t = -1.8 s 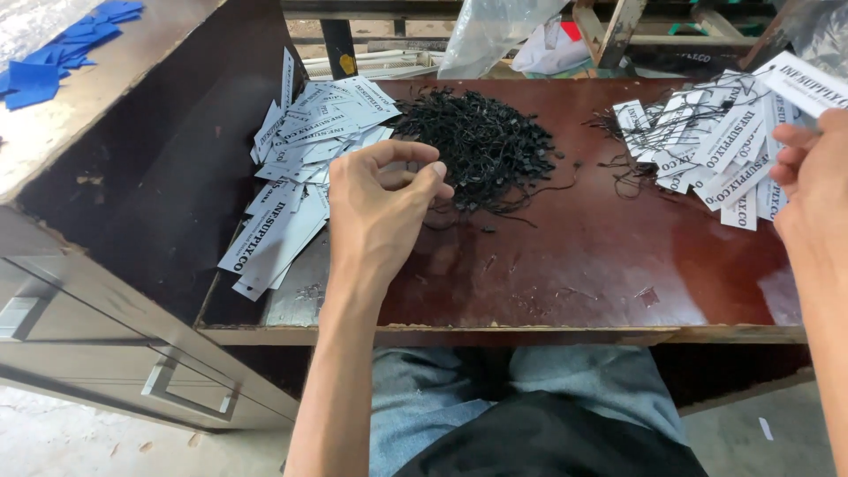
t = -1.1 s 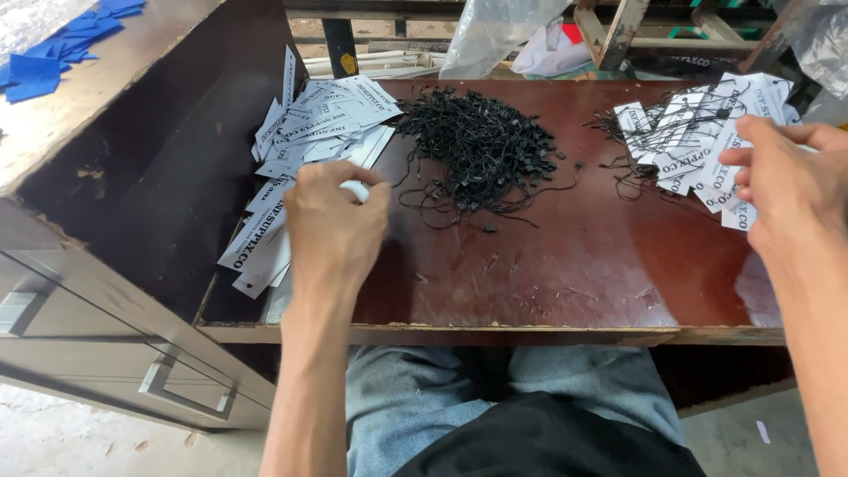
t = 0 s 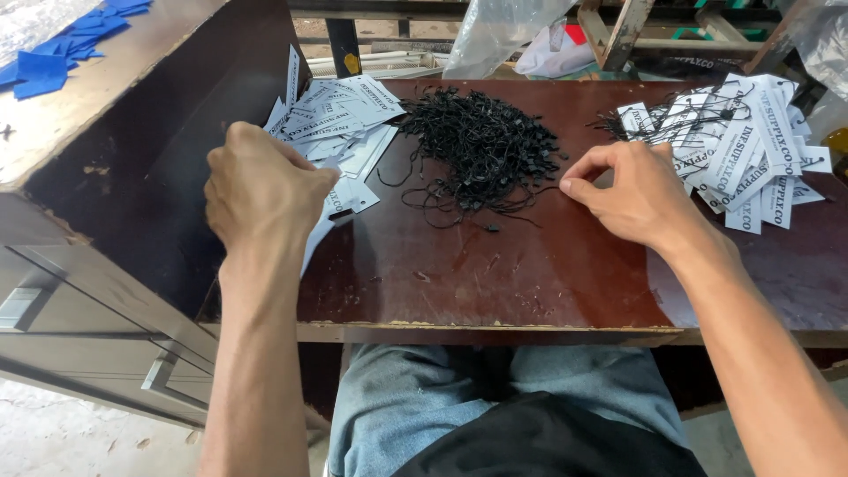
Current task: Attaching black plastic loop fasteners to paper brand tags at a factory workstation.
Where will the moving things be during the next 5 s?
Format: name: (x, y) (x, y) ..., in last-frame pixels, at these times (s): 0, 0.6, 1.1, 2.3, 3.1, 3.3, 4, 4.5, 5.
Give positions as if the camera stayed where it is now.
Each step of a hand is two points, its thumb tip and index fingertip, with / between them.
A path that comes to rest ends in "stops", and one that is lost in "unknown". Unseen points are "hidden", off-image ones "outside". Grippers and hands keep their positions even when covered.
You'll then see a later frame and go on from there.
white printed brand tag: hidden (378, 205) (365, 196) (414, 166) (400, 165) (453, 168) (406, 164) (403, 206) (429, 210)
black plastic loop fastener: hidden hidden (421, 189) (510, 139) (556, 125) (561, 123) (533, 175) (585, 143) (492, 192)
left hand: (305, 187)/(309, 174) (367, 168)/(373, 183) (367, 174)/(368, 163) (460, 183)/(461, 186) (419, 170)/(411, 154) (485, 200)/(478, 154) (429, 182)/(437, 201) (415, 177)/(409, 181) (427, 174)/(435, 177)
right hand: (563, 183)/(561, 184) (483, 176)/(475, 173) (425, 166)/(414, 174) (566, 73)/(569, 71) (634, 47)/(633, 43) (630, 44)/(630, 43) (568, 156)/(559, 155) (616, 110)/(614, 93) (503, 179)/(498, 172)

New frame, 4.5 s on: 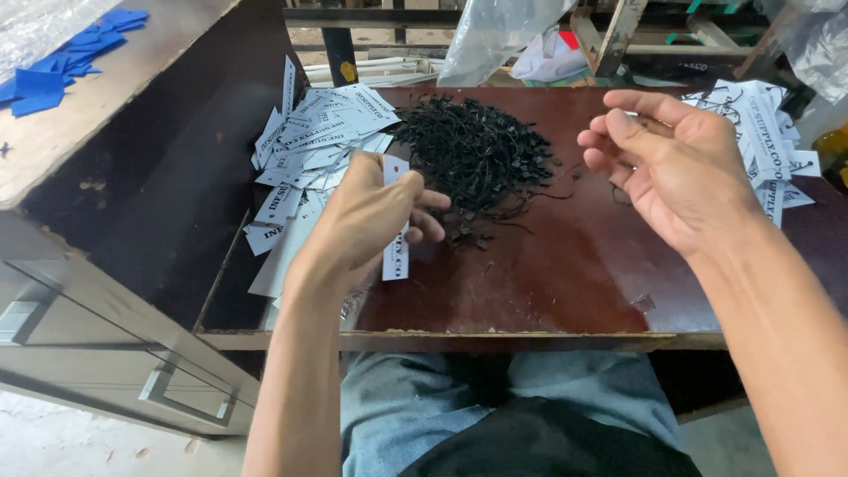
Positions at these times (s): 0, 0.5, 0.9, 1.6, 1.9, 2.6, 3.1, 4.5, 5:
white printed brand tag: (396, 219) (423, 221) (442, 233) (451, 241) (453, 241) (449, 243) (449, 246) (455, 234) (448, 227)
black plastic loop fastener: (576, 152) (486, 201) (483, 204) (484, 201) (482, 199) (475, 200) (470, 201) (480, 194) (493, 172)
left hand: (409, 188)/(403, 192) (421, 185)/(429, 188) (457, 180)/(464, 174) (463, 186)/(460, 186) (467, 186)/(464, 187) (463, 193)/(460, 189) (465, 201)/(466, 194) (474, 205)/(465, 199) (456, 206)/(457, 208)
right hand: (606, 120)/(604, 103) (497, 189)/(492, 182) (490, 198)/(487, 180) (478, 201)/(491, 171) (479, 202)/(489, 172) (478, 199)/(474, 177) (466, 208)/(462, 194) (474, 185)/(470, 183) (511, 158)/(505, 155)

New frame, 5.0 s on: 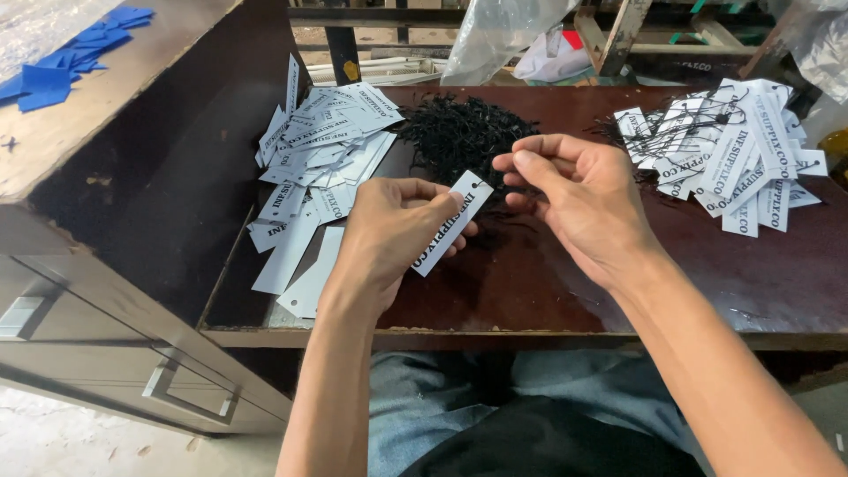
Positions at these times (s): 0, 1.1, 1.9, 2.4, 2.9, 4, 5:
white printed brand tag: (452, 224) (408, 211) (399, 201) (373, 195) (356, 215) (386, 204) (388, 197)
black plastic loop fastener: (497, 170) (503, 158) (496, 161) (463, 168) (461, 175) (474, 166) (487, 161)
left hand: (460, 204)/(461, 206) (419, 184)/(413, 189) (401, 174)/(398, 171) (370, 164)/(374, 168) (360, 191)/(359, 192) (376, 177)/(381, 182) (396, 171)/(396, 170)
right hand: (515, 156)/(509, 152) (583, 151)/(590, 139) (584, 161)/(590, 154) (538, 184)/(542, 172) (543, 178)/(546, 167) (551, 175)/(555, 166) (571, 164)/(574, 160)

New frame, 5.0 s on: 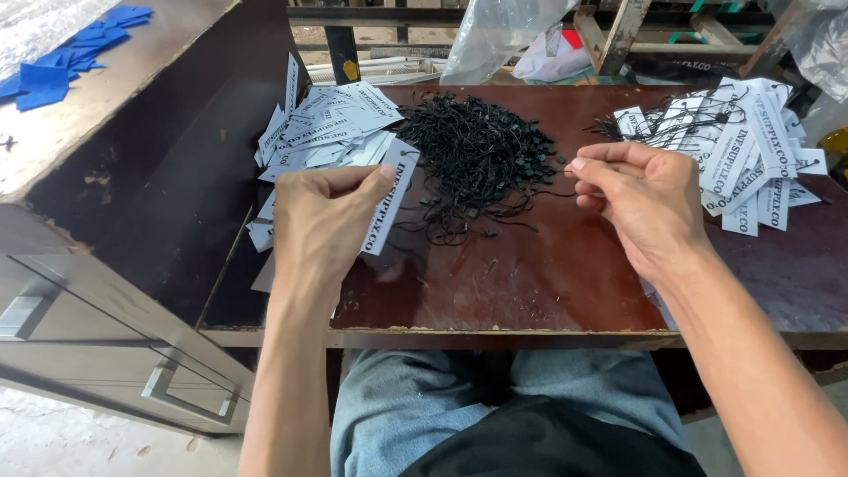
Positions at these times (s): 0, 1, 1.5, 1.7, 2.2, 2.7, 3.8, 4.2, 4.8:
white printed brand tag: (387, 196) (443, 159) (612, 92) (712, 77) (803, 85) (731, 42) (623, 157) (635, 155) (634, 143)
black plastic loop fastener: (486, 160) (425, 122) hidden hidden hidden hidden (542, 158) (474, 169) (404, 213)
left hand: (395, 171)/(396, 169) (438, 142)/(424, 155) (422, 165)/(427, 175) (422, 165)/(428, 177) (423, 166)/(429, 177) (461, 139)/(462, 137) (505, 188)/(501, 190) (447, 167)/(440, 173) (424, 202)/(409, 176)
right hand: (571, 164)/(573, 159) (479, 202)/(479, 211) (626, 137)/(623, 140) (707, 117)/(712, 121) (795, 128)/(795, 123) (759, 78)/(757, 90) (668, 179)/(694, 190) (681, 180)/(715, 187) (687, 165)/(727, 175)

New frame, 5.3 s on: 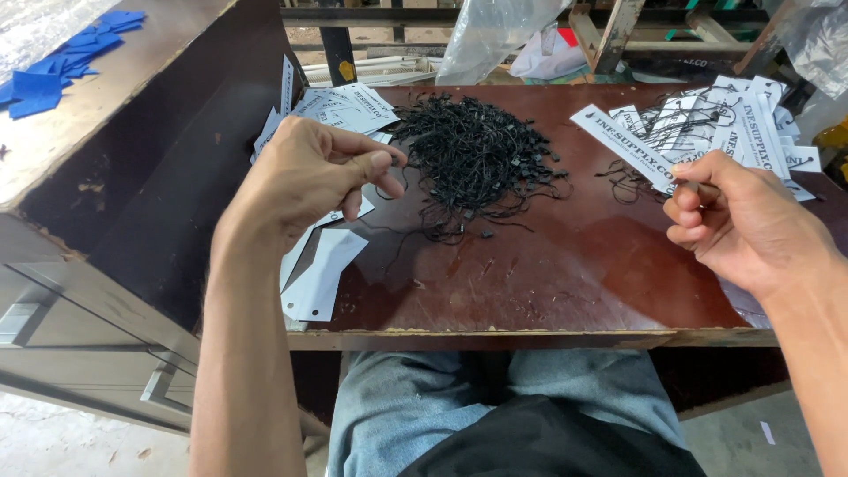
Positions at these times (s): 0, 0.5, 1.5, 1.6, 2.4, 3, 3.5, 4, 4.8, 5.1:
white printed brand tag: (625, 148) (623, 151) (455, 177) (454, 176) (474, 164) (465, 203) (475, 194) (474, 197) (472, 208) (478, 206)
black plastic loop fastener: (387, 212) (379, 210) (355, 207) stops
black plastic loop fastener: hidden (579, 172) (566, 173) (558, 172) (506, 147) (513, 174) (519, 172) (515, 200) (508, 179) (508, 172)
left hand: (392, 164)/(398, 186) (372, 185)/(374, 156) (444, 166)/(444, 161) (440, 167)/(436, 157) (466, 141)/(471, 120) (466, 182)/(472, 167) (475, 169)/(474, 166) (476, 176)/(487, 162) (472, 181)/(478, 151) (489, 168)/(488, 154)
right hand: (674, 170)/(702, 179) (670, 174)/(699, 186) (571, 170)/(570, 169) (562, 173)/(561, 167) (500, 140)/(489, 130) (507, 163)/(496, 155) (515, 153)/(501, 152) (506, 187)/(494, 170) (512, 174)/(500, 179) (509, 171)/(502, 179)

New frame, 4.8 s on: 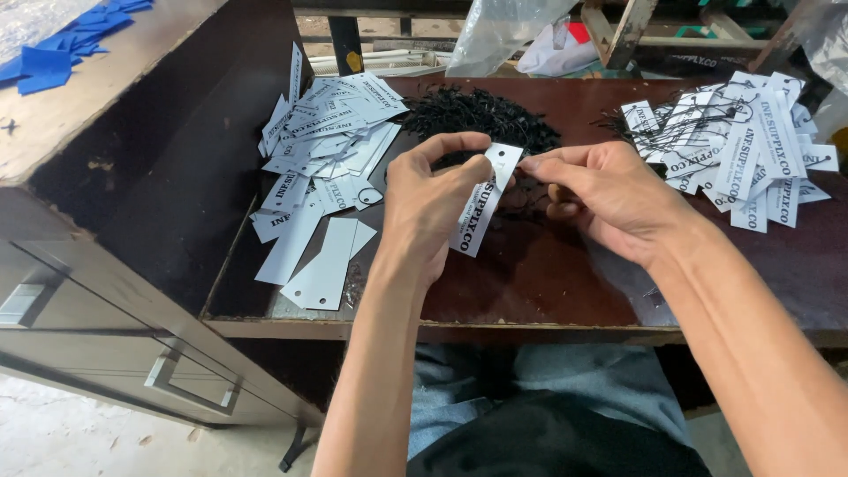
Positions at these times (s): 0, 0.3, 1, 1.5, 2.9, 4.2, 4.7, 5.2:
white printed brand tag: (485, 200) (491, 199) (493, 204) (493, 203) (510, 209) (426, 189) (445, 158) (582, 112)
black plastic loop fastener: (521, 172) (522, 164) (521, 165) (518, 162) (507, 160) (499, 148) (420, 118) (570, 64)
left hand: (486, 172)/(493, 142) (503, 159)/(502, 145) (500, 171)/(503, 151) (492, 166)/(503, 150) (495, 175)/(492, 151) (401, 164)/(399, 142) (424, 134)/(418, 119) (462, 123)/(448, 114)
right hand: (525, 167)/(513, 172) (522, 163)/(515, 172) (521, 164)/(516, 181) (524, 154)/(534, 191) (508, 166)/(508, 157) (588, 155)/(587, 154) (535, 197)/(525, 194) (598, 168)/(590, 162)

